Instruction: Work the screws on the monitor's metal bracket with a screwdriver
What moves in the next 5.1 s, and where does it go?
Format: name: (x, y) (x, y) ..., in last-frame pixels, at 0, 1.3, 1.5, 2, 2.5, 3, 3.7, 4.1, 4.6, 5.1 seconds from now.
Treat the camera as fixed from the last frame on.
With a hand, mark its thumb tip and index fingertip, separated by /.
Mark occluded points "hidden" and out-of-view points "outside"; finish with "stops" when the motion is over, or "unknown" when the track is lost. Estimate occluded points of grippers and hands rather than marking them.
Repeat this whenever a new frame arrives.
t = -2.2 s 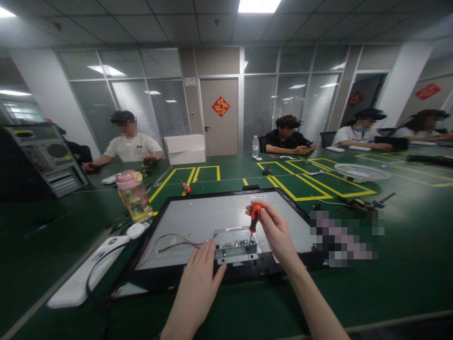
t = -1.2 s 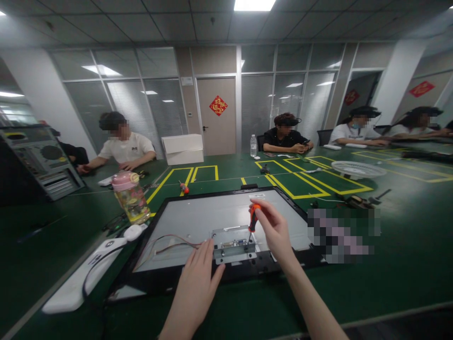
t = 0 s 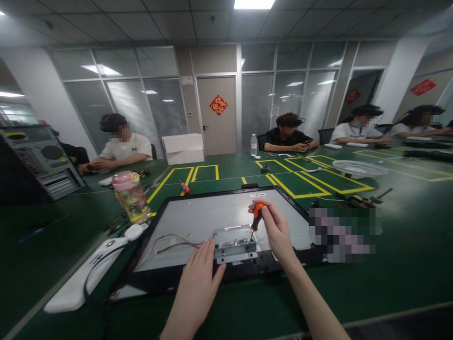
right hand: (262, 206)/(253, 203) (261, 207)/(253, 201) (258, 209)/(252, 200) (256, 210)/(255, 206) (258, 208)/(252, 203) (252, 212)/(251, 204) (259, 209)/(251, 201) stops

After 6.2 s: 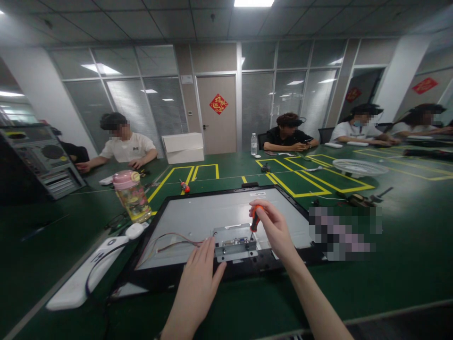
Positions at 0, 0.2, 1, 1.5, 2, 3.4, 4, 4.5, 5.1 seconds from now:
orange and black screwdriver: (254, 224) (254, 223) (251, 223) (255, 223) (256, 222) (239, 225) stops
left hand: (221, 261)/(215, 240) (221, 262)/(215, 241) (221, 262)/(215, 241) (221, 261)/(215, 241) (221, 262)/(216, 240) (222, 263)/(216, 241) (222, 263)/(216, 241) (222, 262)/(220, 241) (219, 261)/(224, 253)
right hand: (257, 208)/(249, 205) (262, 205)/(250, 202) (251, 212)/(248, 200) (256, 208)/(253, 201) (260, 207)/(255, 199) (245, 213)/(246, 207) (241, 216)/(243, 209) (243, 214)/(244, 208) (247, 211)/(249, 204)

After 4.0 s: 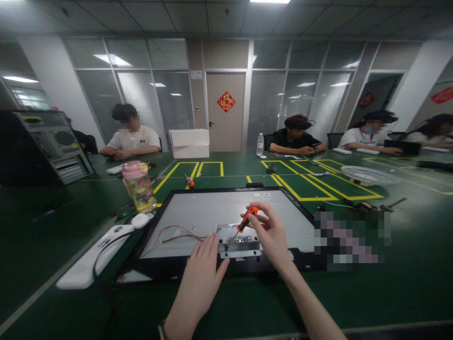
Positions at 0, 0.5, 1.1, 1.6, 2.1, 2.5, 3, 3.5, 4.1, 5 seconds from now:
orange and black screwdriver: (243, 224) (244, 224) (247, 223) (253, 220) (265, 216) (286, 231) stops
left hand: (225, 259)/(219, 237) (225, 259)/(223, 238) (222, 257)/(227, 249) (222, 258)/(229, 250) (213, 250)/(228, 251) (223, 246)/(227, 253) (228, 247)/(233, 249) (221, 238)/(225, 242) (222, 242)/(232, 244) (225, 245)/(227, 255)
right hand: (248, 214)/(249, 208) (250, 213)/(250, 207) (254, 210)/(256, 203) (262, 207)/(265, 202) (278, 205)/(281, 200) (302, 220)/(304, 217) (301, 221)/(302, 218) (301, 221)/(303, 219) stops

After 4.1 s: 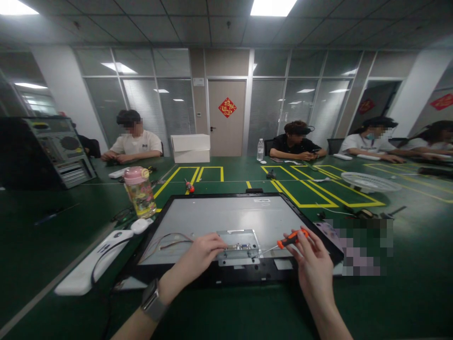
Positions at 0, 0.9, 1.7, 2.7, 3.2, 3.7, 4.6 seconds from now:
orange and black screwdriver: (285, 243) (286, 240) (242, 212) (236, 226) (228, 232) (232, 228) (235, 232)
left hand: (221, 249)/(230, 252) (223, 253)/(225, 263) (219, 255)/(225, 264) (218, 264)/(227, 268) (215, 265)/(224, 268) (221, 269)/(230, 272) (219, 266)/(219, 255)
right hand: (297, 231)/(301, 228) (300, 229)/(304, 229) (246, 202)/(249, 190) (239, 215)/(238, 206) (229, 224)/(223, 213) (234, 215)/(229, 207) (239, 215)/(234, 212)

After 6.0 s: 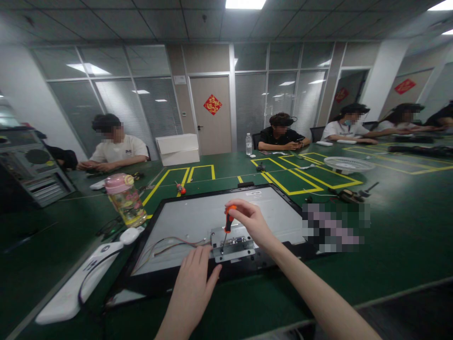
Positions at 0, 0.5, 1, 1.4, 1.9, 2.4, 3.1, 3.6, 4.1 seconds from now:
right hand: (229, 210)/(225, 208) (228, 211)/(222, 204) (227, 214)/(220, 205) (231, 210)/(221, 205) (229, 213)/(225, 214) (229, 214)/(227, 211) (230, 209)/(224, 203) (232, 207)/(224, 199) (235, 207)/(227, 200)

